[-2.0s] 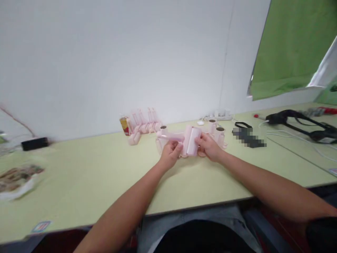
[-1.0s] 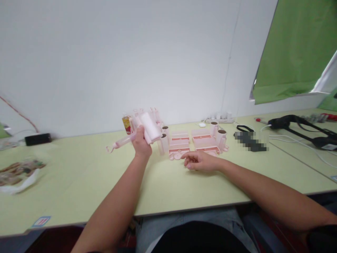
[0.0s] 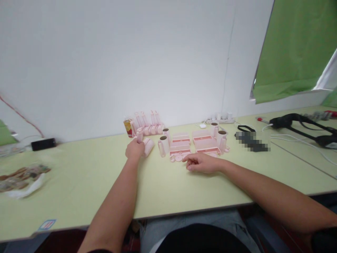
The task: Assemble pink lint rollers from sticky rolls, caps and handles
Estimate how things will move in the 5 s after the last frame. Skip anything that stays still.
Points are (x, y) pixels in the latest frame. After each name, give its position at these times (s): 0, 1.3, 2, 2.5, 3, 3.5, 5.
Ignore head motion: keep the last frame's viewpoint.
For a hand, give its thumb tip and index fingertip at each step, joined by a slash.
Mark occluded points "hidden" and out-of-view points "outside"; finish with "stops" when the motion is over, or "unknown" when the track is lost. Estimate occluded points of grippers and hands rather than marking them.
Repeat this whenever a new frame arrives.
assembled pink lint roller: (148, 147) (149, 148) (145, 149) (144, 148) (143, 144) hidden (139, 147)
left hand: (142, 143)/(140, 142) (149, 144)/(148, 145) (153, 145)/(149, 147) (149, 153)/(144, 143) (149, 143)/(138, 139) (162, 138)/(159, 139) (163, 140)/(158, 140)
right hand: (189, 169)/(183, 163) (136, 134)/(137, 124) (142, 131)/(143, 129) (141, 133)/(140, 124) (169, 177)/(165, 172) (183, 174)/(181, 174) (178, 169)/(170, 163)

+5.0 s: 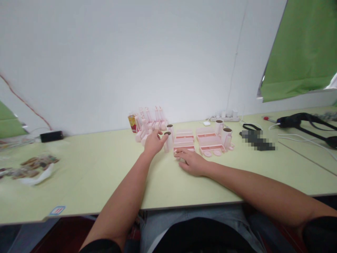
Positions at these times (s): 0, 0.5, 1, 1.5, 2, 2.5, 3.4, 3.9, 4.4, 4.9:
pink roller handle: (166, 145) (166, 145) (165, 145) (164, 140) (165, 139) (175, 141) (185, 151) hidden hidden hidden
pink handle end cap: hidden (184, 159) (183, 163) (184, 164) (186, 153) (190, 149) (191, 151) (190, 157) stops
left hand: (167, 135)/(162, 135) (167, 136)/(162, 137) (166, 137)/(162, 139) (159, 130)/(155, 135) (159, 129)/(156, 134) (167, 131)/(166, 136) (187, 155)/(189, 156) (193, 163)/(190, 161) (193, 164)/(184, 164) (191, 163)/(185, 165)
right hand: (182, 164)/(174, 157) (184, 161)/(178, 160) (185, 166)/(183, 166) (184, 164)/(187, 165) (185, 155)/(189, 155) (186, 151)/(192, 152) (189, 147)/(195, 154) (188, 152)/(196, 162) (187, 153)/(192, 163) (187, 153)/(192, 163)

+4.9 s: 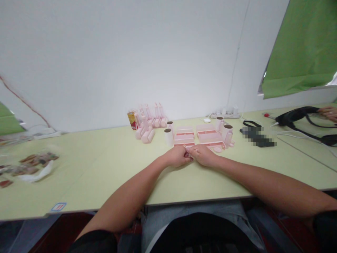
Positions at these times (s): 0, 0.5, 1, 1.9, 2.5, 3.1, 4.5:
pink handle end cap: (188, 153) (188, 152) (188, 150) (187, 151) (187, 151) (187, 150) (156, 156)
left hand: (192, 160)/(185, 161) (192, 157)/(188, 157) (192, 157)/(190, 154) (193, 161)/(193, 160) (193, 161)/(192, 160) (191, 162)/(191, 158) (164, 140)/(158, 145)
right hand: (187, 149)/(193, 159) (188, 146)/(193, 158) (188, 147)/(194, 156) (187, 152)/(192, 159) (186, 152)/(192, 159) (187, 153)/(191, 158) (186, 158)/(184, 156)

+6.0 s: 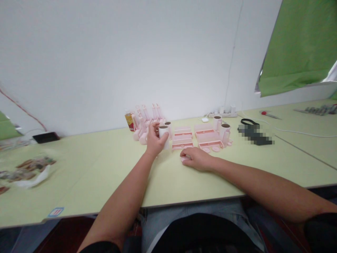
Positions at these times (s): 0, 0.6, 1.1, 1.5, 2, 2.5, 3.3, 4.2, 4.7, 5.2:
white sticky roll: (165, 136) (178, 150) (178, 150) (179, 153) (180, 154) (180, 153) (180, 153) (180, 151) (180, 150) (173, 144)
round pink roll cap: (184, 159) (185, 143) (185, 141) (184, 141) (184, 142) (183, 141) (183, 142) (183, 140) (182, 138) (170, 133)
left hand: (167, 133)/(160, 124) (184, 146)/(181, 139) (186, 147)/(182, 138) (189, 151)/(186, 141) (189, 152)/(183, 143) (190, 152)/(184, 140) (190, 152)/(185, 139) (188, 147)/(181, 140) (187, 146)/(180, 139) (175, 135)/(169, 132)
right hand: (184, 161)/(182, 158) (186, 144)/(187, 144) (188, 140)/(190, 142) (187, 144)/(187, 143) (187, 144)/(187, 143) (187, 145)/(186, 143) (187, 145)/(183, 143) (189, 146)/(186, 139) (190, 148)/(187, 131) (192, 149)/(185, 141)

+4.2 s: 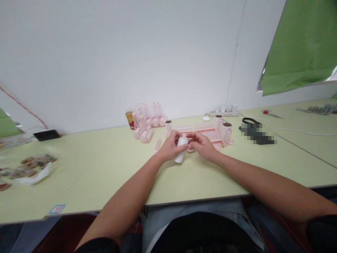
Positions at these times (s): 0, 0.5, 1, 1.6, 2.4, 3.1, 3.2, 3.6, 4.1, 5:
white sticky roll: (181, 150) (181, 148) (174, 143) (173, 141) (173, 139) (179, 137) (179, 137) (180, 138) (185, 143) (183, 143)
round pink roll cap: (184, 138) (183, 136) (171, 131) (168, 130) (167, 129) (168, 131) (169, 131) hidden hidden hidden
round pink roll cap: (191, 150) (191, 150) (191, 150) (188, 151) (185, 151) (191, 140) (191, 140) (192, 138) stops
left hand: (189, 146)/(182, 138) (188, 145)/(181, 137) (176, 134)/(170, 130) (171, 131)/(172, 131) (169, 129)/(170, 131) (172, 129)/(168, 130) (173, 130)/(168, 130) (174, 133)/(171, 131) (186, 149)/(186, 148) (187, 151)/(185, 147)
right hand: (190, 145)/(187, 138) (191, 147)/(188, 129) (192, 148)/(186, 140) (190, 159)/(184, 156) (188, 156)/(182, 151) (188, 143)/(190, 136) (188, 143)/(190, 137) (191, 139)/(193, 134) (192, 137)/(193, 133) (191, 139)/(192, 137)

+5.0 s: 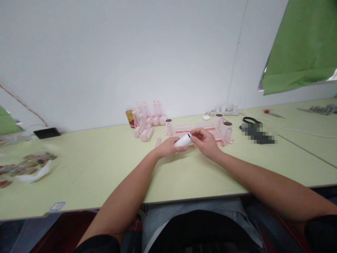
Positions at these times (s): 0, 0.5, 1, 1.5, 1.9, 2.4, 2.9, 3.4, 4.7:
right hand: (191, 138)/(192, 135) (192, 137)/(191, 136) (191, 138)/(191, 136) (191, 138)/(190, 135) (191, 138)/(190, 135) (191, 138)/(190, 135) (191, 138)/(189, 135) (191, 138)/(189, 135) (187, 149)/(185, 128)

